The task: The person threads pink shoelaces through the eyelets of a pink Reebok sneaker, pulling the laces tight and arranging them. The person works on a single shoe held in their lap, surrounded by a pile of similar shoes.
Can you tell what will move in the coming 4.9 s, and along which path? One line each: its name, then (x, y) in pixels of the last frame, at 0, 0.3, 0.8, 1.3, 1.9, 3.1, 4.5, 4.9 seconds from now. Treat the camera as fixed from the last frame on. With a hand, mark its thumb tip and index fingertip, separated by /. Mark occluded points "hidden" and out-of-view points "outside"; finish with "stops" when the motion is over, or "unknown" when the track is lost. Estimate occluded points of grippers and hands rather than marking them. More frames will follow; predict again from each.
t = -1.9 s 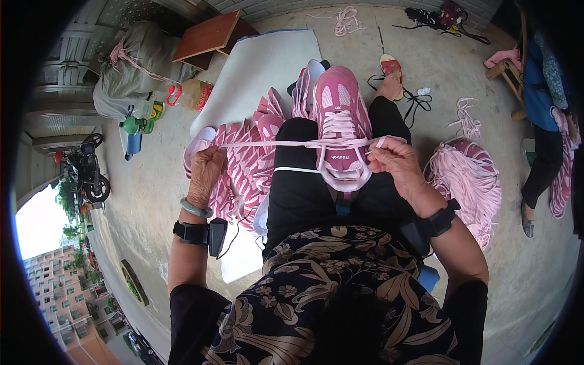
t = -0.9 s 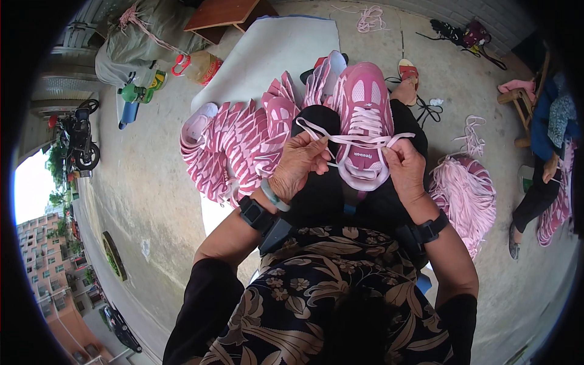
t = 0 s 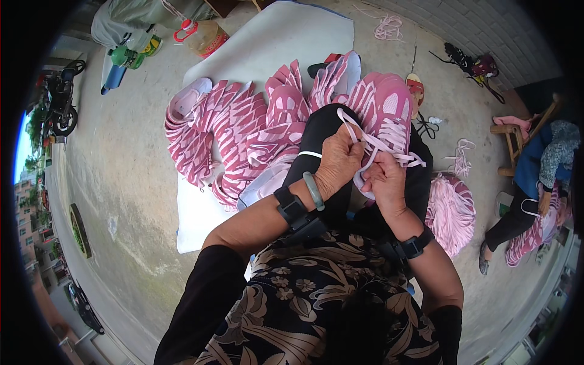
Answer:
pink shoelace: (385, 143) (387, 143) (388, 143) (387, 143) (384, 151) (386, 141) (387, 151) (393, 155)
left hand: (362, 143)/(360, 137) (365, 144)/(366, 136) (362, 145)/(363, 136) (361, 146)/(363, 135) (351, 130)/(357, 138) (383, 161)/(384, 165) (307, 186)/(308, 189) (297, 173)/(299, 177)
right hand: (371, 168)/(369, 160) (372, 168)/(369, 155) (372, 161)/(368, 153) (371, 161)/(368, 151) (408, 206)/(403, 202) (393, 173)/(404, 155) (422, 156)/(411, 164) (427, 183)/(418, 173)

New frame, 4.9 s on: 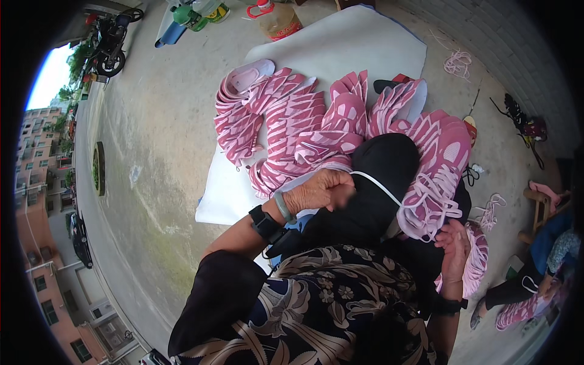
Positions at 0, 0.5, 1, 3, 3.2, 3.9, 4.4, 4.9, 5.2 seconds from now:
nested stack of pink sneaker uppers: (336, 132) (324, 148) (313, 148) (320, 156) (324, 164) (343, 127) stops
pink Reebok sneaker upper: hidden (311, 193) (303, 179) (345, 134) (341, 143) (432, 206) (414, 204) (420, 207) (428, 198)
left hand: (346, 188)/(346, 192) (302, 178)/(294, 167) (260, 181)/(276, 186) (297, 125)/(304, 135) (302, 144)/(305, 140) (368, 214)/(371, 184) (375, 198)/(376, 186) (384, 209)/(386, 186) (399, 200)/(408, 171)
right hand: (458, 232)/(452, 220) (445, 235)/(448, 226) (466, 206)/(468, 202) (311, 158)/(311, 143) (309, 175)/(319, 172) (431, 255)/(434, 227) (416, 263)/(416, 246) (421, 248)/(430, 236) (423, 232)/(446, 218)

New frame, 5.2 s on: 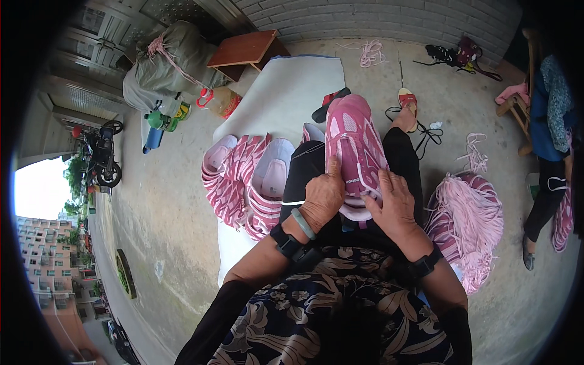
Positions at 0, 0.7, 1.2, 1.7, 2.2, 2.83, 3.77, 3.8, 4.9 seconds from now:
pink Reebok sneaker upper: (354, 164) (355, 153) (352, 149) (350, 155) (353, 153) (356, 152) (357, 133) (357, 133) (350, 140)
pink shoelace: hidden hidden hidden hidden hidden (454, 189) (417, 106) (415, 111) (366, 171)
left hand: (338, 181)/(330, 155) (326, 151)/(327, 130) (358, 95)/(361, 92) (291, 140)/(294, 136) (348, 192)/(342, 146) (365, 178)/(372, 147) (348, 125)/(353, 136) (336, 129)/(339, 140) (357, 169)/(354, 167)
right hand: (371, 194)/(384, 171) (376, 183)/(383, 169) (370, 187)/(379, 169) (411, 181)/(413, 174) (451, 197)/(452, 192) (450, 192)/(452, 191) (496, 87)/(498, 94) (510, 101)/(511, 108) (372, 170)/(380, 161)

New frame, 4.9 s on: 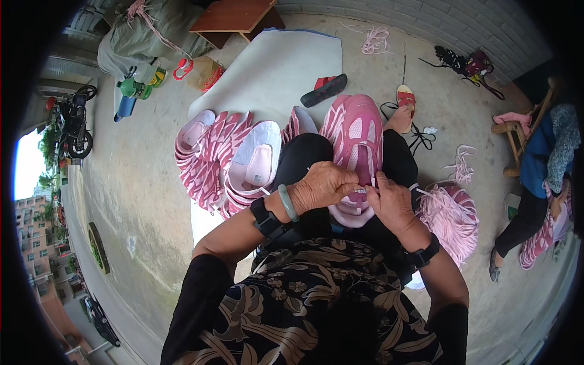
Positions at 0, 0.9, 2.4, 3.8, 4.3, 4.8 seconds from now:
pink shoelace: (363, 190) (373, 153) (367, 151) (370, 149) (365, 143) (364, 152)
left hand: (355, 189)/(352, 184) (370, 158)/(364, 152) (360, 154)/(360, 145) (142, 34)/(140, 35) (91, 20)/(92, 31) (127, 16)/(113, 38)
right hand: (369, 188)/(378, 178) (375, 157)/(373, 155) (369, 156)/(373, 154) (569, 165)/(570, 158) unknown

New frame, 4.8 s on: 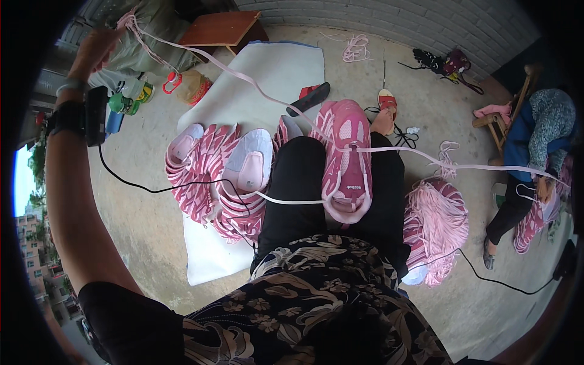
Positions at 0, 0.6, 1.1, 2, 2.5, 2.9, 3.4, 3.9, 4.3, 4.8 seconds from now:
pink shoelace: (350, 149) (355, 152) (359, 146) (350, 147) (336, 135) (352, 121) (397, 105) (381, 134) (363, 145) (358, 141)
left hand: (122, 29)/(108, 51) (356, 173)/(354, 158) (353, 172)/(351, 154) (324, 157)/(328, 150) (315, 148)/(318, 141) (315, 154)/(308, 155) (337, 134)/(337, 143) (336, 141)/(330, 145) (344, 146)/(337, 144) (334, 156)/(332, 144)
right hand: (563, 189)/(561, 188) (370, 155)/(368, 154) (364, 150)/(363, 149) (370, 145)/(374, 141) (349, 132)/(348, 128) (387, 97)/(385, 92) (491, 52)/(481, 42) (450, 112)/(447, 110) (403, 144)/(401, 129) (346, 155)/(346, 148)

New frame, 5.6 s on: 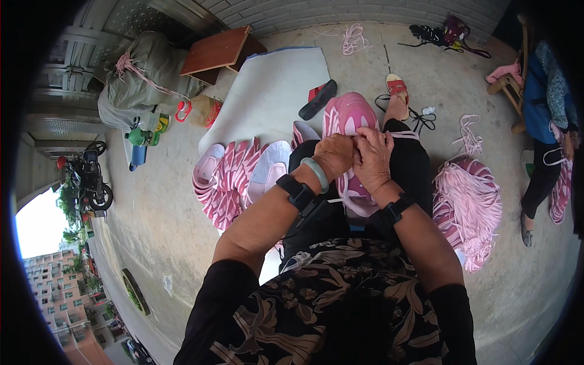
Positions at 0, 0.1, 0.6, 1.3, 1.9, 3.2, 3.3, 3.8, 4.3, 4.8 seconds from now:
pink shoelace: (374, 136) (376, 136) (370, 137) (363, 141) (361, 146) (359, 147) (359, 145) (357, 148) (360, 149) (369, 142)
left hand: (350, 151)/(345, 149) (345, 152)/(344, 146) (343, 151)/(340, 145) (342, 154)/(343, 147) (342, 156)/(351, 153) (338, 149)/(344, 142) (337, 149)/(342, 143) (338, 140)/(337, 137) (337, 152)/(335, 153) (359, 142)/(347, 117)
right hand: (354, 150)/(356, 140) (354, 151)/(355, 141) (353, 153)/(358, 141) (353, 154)/(354, 141) (351, 152)/(355, 145) (390, 162)/(396, 162) (388, 162)/(394, 162) (372, 178)/(382, 180) (428, 193)/(433, 200) (372, 146)/(380, 137)

